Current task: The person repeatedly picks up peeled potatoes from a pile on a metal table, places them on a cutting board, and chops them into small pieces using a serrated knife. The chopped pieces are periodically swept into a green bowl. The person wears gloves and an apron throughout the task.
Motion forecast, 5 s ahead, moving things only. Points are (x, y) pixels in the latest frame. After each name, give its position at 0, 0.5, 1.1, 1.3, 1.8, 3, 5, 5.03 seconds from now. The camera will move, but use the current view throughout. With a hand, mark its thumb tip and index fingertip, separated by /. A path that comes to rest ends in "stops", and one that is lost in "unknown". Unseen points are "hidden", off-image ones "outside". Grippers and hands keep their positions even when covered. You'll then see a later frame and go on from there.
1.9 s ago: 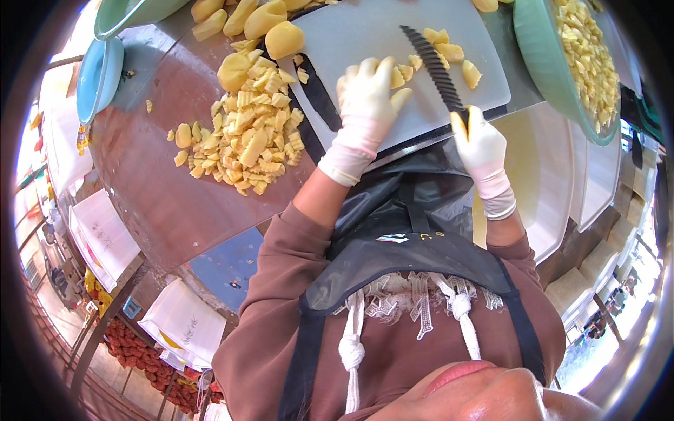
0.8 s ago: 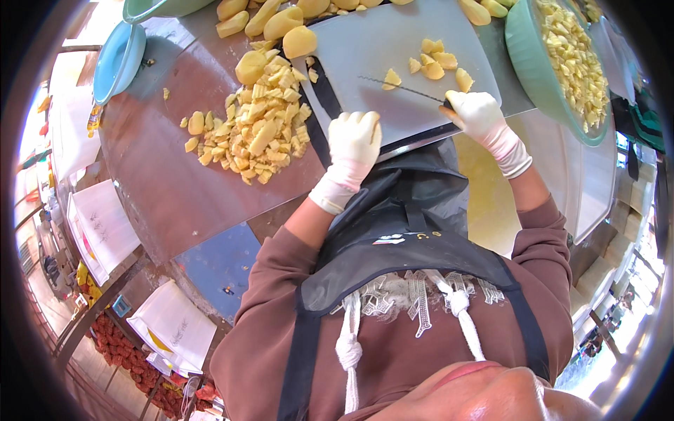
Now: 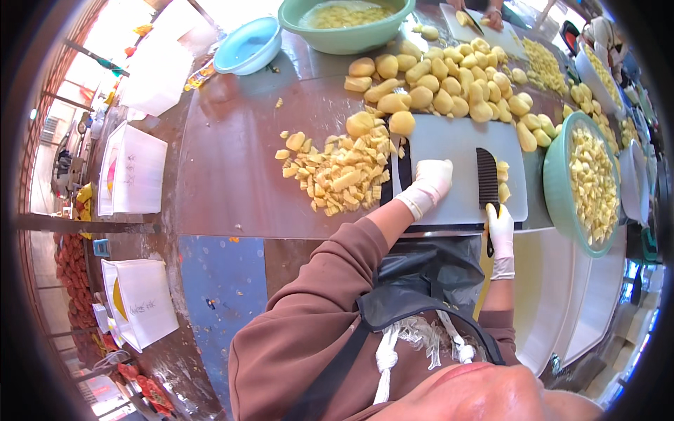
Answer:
black crinkle-cut knife: (488, 187) (488, 188) (484, 186) (483, 189) (465, 179) (461, 179) (462, 167) (465, 164)
peeled potato: (357, 83) (355, 84) (395, 112) (461, 176) (448, 182) (436, 183) (436, 169) (436, 168)
left hand: (442, 177)/(441, 173) (363, 99)/(366, 89) (405, 123)/(395, 110) (465, 179)/(455, 169) (448, 180)/(443, 173) (440, 177)/(438, 175) (442, 178)/(436, 171) (441, 177)/(435, 169)
right hand: (487, 204)/(487, 212) (489, 207)/(488, 215) (485, 205)/(485, 215) (484, 209)/(486, 217) (464, 208)/(472, 213) (460, 206)/(469, 214) (464, 192)/(472, 200) (467, 192)/(475, 199)

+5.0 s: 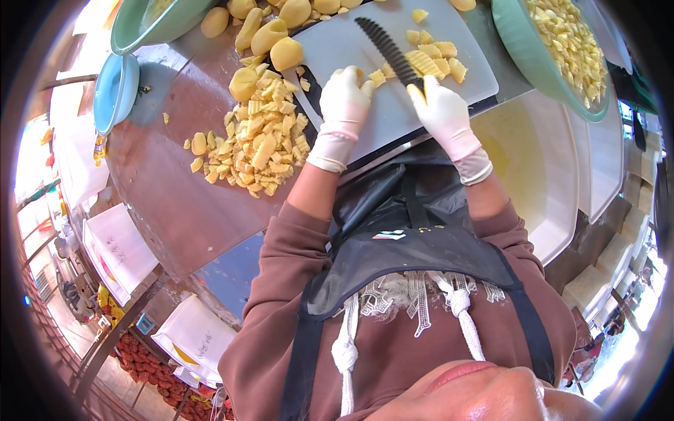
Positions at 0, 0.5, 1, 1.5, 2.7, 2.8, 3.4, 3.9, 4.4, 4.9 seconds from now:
black crinkle-cut knife: (392, 56) (452, 76) (381, 78) (381, 77) (358, 90) (381, 85) (430, 88) (477, 89) (469, 96) (469, 93)
peeled potato: (359, 77) (374, 79) (370, 96) (372, 95) (342, 101) (327, 105) hidden hidden hidden hidden
crinkle-cut potato strip: (415, 75) (415, 75) (415, 75) (415, 75) (415, 75) (415, 75) (415, 75) (415, 75) (415, 79) (422, 95)
left hand: (370, 83)/(359, 77) (376, 83)/(369, 78) (372, 91)/(375, 94) (373, 92)/(374, 94) (348, 101)/(344, 96) (329, 99)/(328, 93) (353, 95)/(355, 85) (331, 90)/(339, 74) (406, 83)/(404, 76) (411, 95)/(412, 86)
right hand: (409, 88)/(424, 91) (459, 110)/(470, 113) (397, 112)/(413, 115) (397, 110)/(414, 114) (378, 123)/(393, 124) (400, 123)/(416, 126) (443, 128)/(454, 126) (478, 123)/(486, 123) (471, 131)/(478, 132) (473, 131)/(480, 132)

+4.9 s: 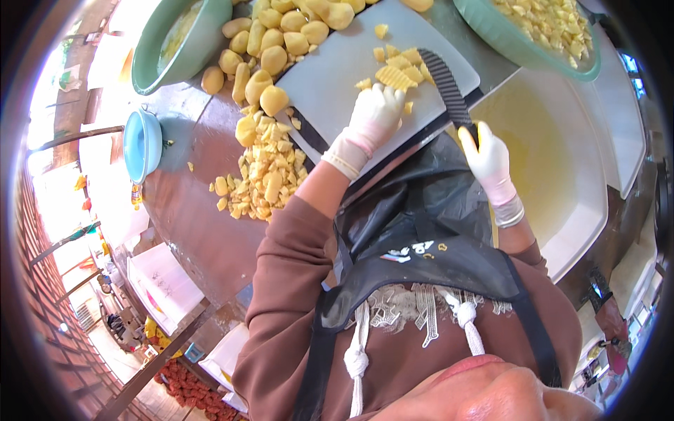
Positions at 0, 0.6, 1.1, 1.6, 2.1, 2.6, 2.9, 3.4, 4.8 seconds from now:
black crinkle-cut knife: (449, 93) (386, 99) (392, 90) (371, 104) (376, 98) (371, 102) (368, 106) (368, 118) (490, 81)
crinkle-cut potato strip: (404, 107) (309, 122) (364, 111) (366, 112) (366, 115) (367, 115) (353, 122) (366, 126) hidden
left hand: (397, 110)/(394, 101) (259, 123)/(324, 92) (371, 124)/(348, 98) (363, 125)/(355, 119) (370, 123)/(363, 123) (373, 122)/(367, 124) (364, 129)/(355, 118) (371, 130)/(357, 126) (361, 108)/(354, 95)
right hand: (462, 130)/(471, 128) (407, 125)/(421, 125) (414, 115)/(425, 108) (406, 121)/(415, 115) (404, 120)/(414, 113) (395, 129)/(408, 127) (402, 127)/(413, 121) (403, 129)/(411, 125) (495, 118)/(499, 120)

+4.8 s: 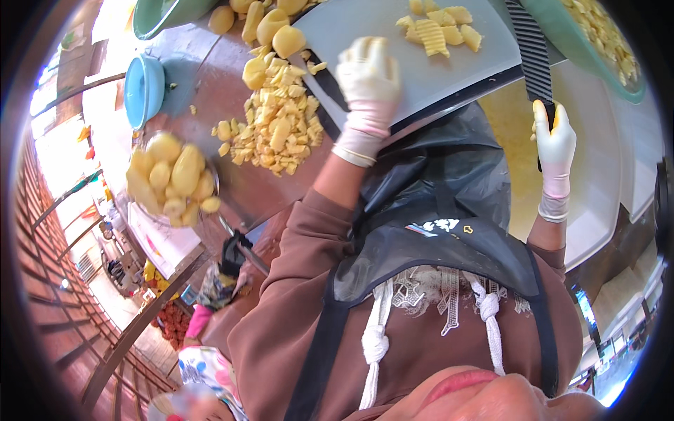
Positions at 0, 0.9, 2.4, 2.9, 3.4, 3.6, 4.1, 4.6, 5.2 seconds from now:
black crinkle-cut knife: (535, 63) (367, 60) (445, 21) (503, 69) (512, 68) (503, 62) (439, 45) (434, 65) (416, 60)
wide crinkle-cut potato slice: (432, 37) (432, 37) (432, 37) (411, 37) (390, 38) (375, 48) (358, 66) (383, 57) (388, 60)
left hand: (388, 60)/(383, 44) (250, 141)/(212, 157) unknown
right hand: (533, 103)/(537, 106) (377, 86)/(381, 82) outside (501, 97)/(503, 94) (509, 93)/(510, 91) (500, 94)/(503, 88) (449, 70)/(459, 60) (446, 97)/(454, 84) (428, 91)/(443, 83)

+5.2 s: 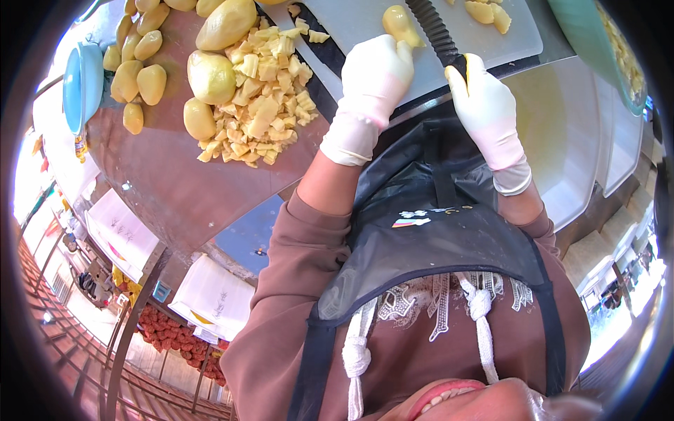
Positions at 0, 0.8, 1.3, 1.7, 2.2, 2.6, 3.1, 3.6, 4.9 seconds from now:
black crinkle-cut knife: (435, 32) (413, 27) (428, 31) (436, 37) (450, 34) (448, 33) (456, 33) (423, 32) (423, 38)
left hand: (404, 45)/(397, 60) (389, 39)/(384, 43) (412, 43)/(381, 42) (398, 34)/(390, 38) (381, 38)/(384, 16) (389, 49)/(382, 37) (394, 49)/(380, 41) (403, 57)/(388, 53) (404, 45)/(387, 44)
right hand: (448, 70)/(462, 62) (429, 73)/(446, 78) (442, 68)/(456, 65) (448, 66)/(458, 59) (460, 57)/(470, 51) (458, 59)/(471, 50) (467, 59)/(481, 54) (432, 61)/(452, 61) (432, 63)/(449, 58)

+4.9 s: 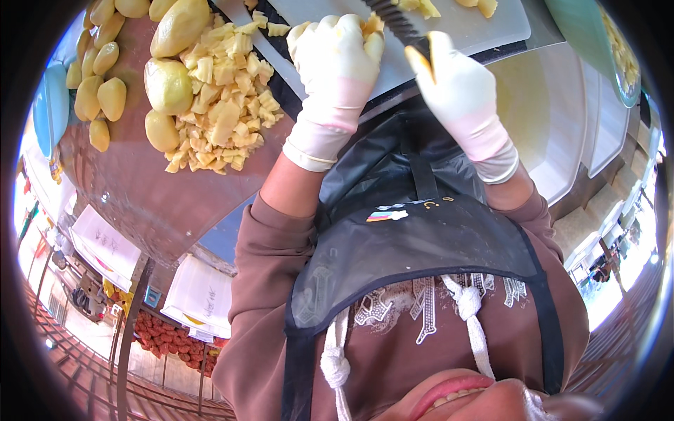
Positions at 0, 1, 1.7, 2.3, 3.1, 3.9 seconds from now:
black crinkle-cut knife: (398, 23) (375, 34) (381, 17) (507, 53) (490, 51) (482, 44)
left hand: (377, 31)/(358, 31) (337, 42)/(336, 33) (350, 22)/(339, 21) (407, 4)/outside outside (271, 28)/(268, 18)
right hand: (408, 50)/(428, 44) (406, 60)/(426, 55) (405, 49)/(424, 39) (509, 92)/(505, 93) (496, 86)/(493, 82) (490, 84)/(491, 74)

